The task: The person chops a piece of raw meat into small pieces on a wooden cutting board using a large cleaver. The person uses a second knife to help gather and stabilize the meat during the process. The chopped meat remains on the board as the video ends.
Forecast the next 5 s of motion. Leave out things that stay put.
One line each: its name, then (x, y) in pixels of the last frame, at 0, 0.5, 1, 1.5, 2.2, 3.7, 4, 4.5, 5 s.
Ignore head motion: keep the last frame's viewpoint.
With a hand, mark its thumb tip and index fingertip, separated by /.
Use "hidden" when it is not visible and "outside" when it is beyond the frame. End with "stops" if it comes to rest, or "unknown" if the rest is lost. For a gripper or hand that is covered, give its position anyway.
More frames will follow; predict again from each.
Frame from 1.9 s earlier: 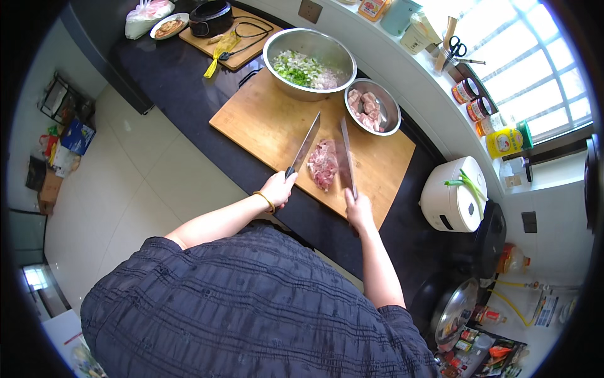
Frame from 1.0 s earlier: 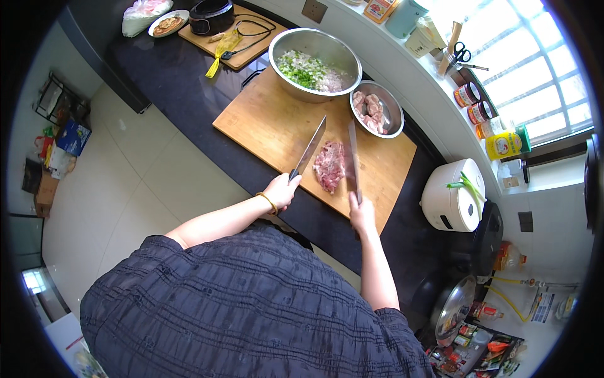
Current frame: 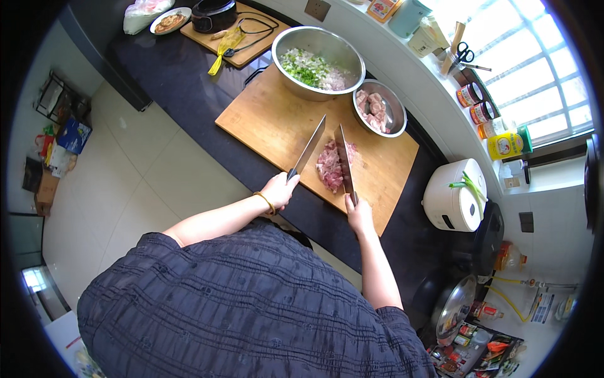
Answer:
large steel cleaver: (344, 163) (354, 153) (346, 160) (355, 157) (358, 158) (354, 158) (356, 156) (343, 159) (355, 157)
pointed knife with black handle: (309, 149) (306, 149) (306, 149) (308, 149) (306, 149) (303, 153) (302, 155) stops
right hand: (347, 195)/(354, 198) (353, 184)/(355, 196) (349, 189)/(351, 202) (353, 189)/(356, 200) (357, 185)/(359, 198) (349, 189)/(351, 201) (352, 187)/(354, 196) (345, 186)/(350, 201) (350, 189)/(349, 199)

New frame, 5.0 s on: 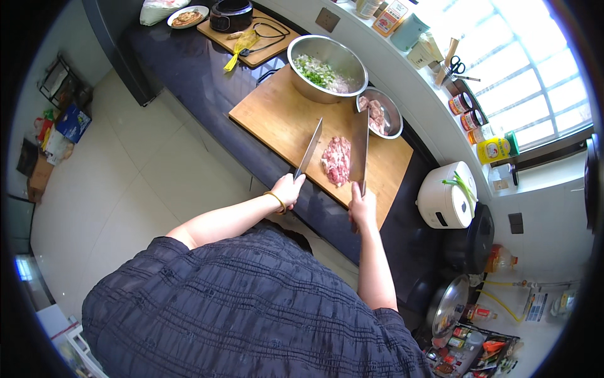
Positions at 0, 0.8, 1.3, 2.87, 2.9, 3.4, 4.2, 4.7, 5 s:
large steel cleaver: (360, 154) (344, 162) (355, 152) (347, 153) (352, 151) (339, 160) (346, 150) (344, 159) (341, 159)
right hand: (353, 183)/(352, 193) (342, 189)/(347, 201) (352, 178)/(354, 192) (352, 184)/(355, 195) (354, 184)/(355, 194) (348, 186)/(352, 202) stops

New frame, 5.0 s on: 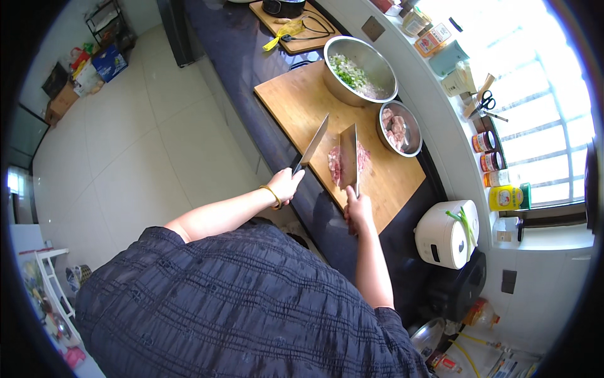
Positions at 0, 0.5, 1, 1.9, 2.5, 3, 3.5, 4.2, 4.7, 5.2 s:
large steel cleaver: (349, 160) (351, 157) (344, 156) (340, 169) (353, 162) (355, 167) (370, 156) (368, 158) (360, 165) (366, 158)
pointed knife with black handle: (313, 145) (311, 145) (310, 144) (302, 136) (307, 137) (319, 145) (317, 144) (320, 162) (318, 152) (321, 147)
left hand: (304, 171)/(294, 183) (304, 172)/(293, 183) (302, 171)/(292, 182) (295, 163)/(288, 173) (298, 161)/(291, 172) (310, 170)/(301, 181) (307, 168)/(298, 179) (302, 186)/(292, 195) (302, 176)/(293, 186) (307, 170)/(297, 180)
right hand: (348, 187)/(347, 203) (345, 190)/(344, 200) (342, 183)/(343, 199) (338, 204)/(347, 211) (350, 189)/(348, 203) (353, 194)/(357, 204) (368, 183)/(368, 198) (365, 190)/(364, 204) (362, 190)/(361, 205) (360, 185)/(360, 202)

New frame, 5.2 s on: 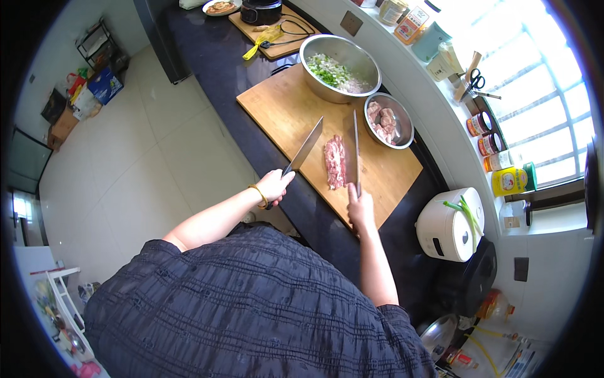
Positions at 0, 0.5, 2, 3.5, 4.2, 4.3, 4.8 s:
large steel cleaver: (353, 155) (348, 154) (347, 160) (357, 152) (365, 153) (356, 165) (366, 164)
right hand: (349, 183)/(352, 200) (350, 180)/(350, 197) (346, 186)/(347, 200) (358, 183)/(360, 199) (359, 183)/(360, 198) (356, 187)/(358, 201) (369, 192)/(368, 203)

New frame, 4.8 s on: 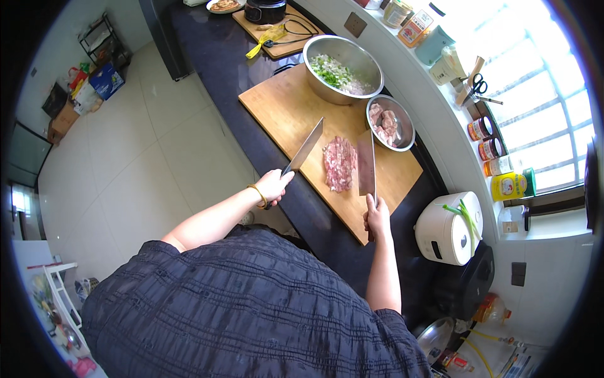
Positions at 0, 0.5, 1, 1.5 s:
large steel cleaver: (367, 167) (372, 182) (347, 167) (357, 169)
right hand: (369, 195)/(369, 206) (379, 208)/(370, 216) (345, 203)/(353, 204) (350, 207)/(356, 206)

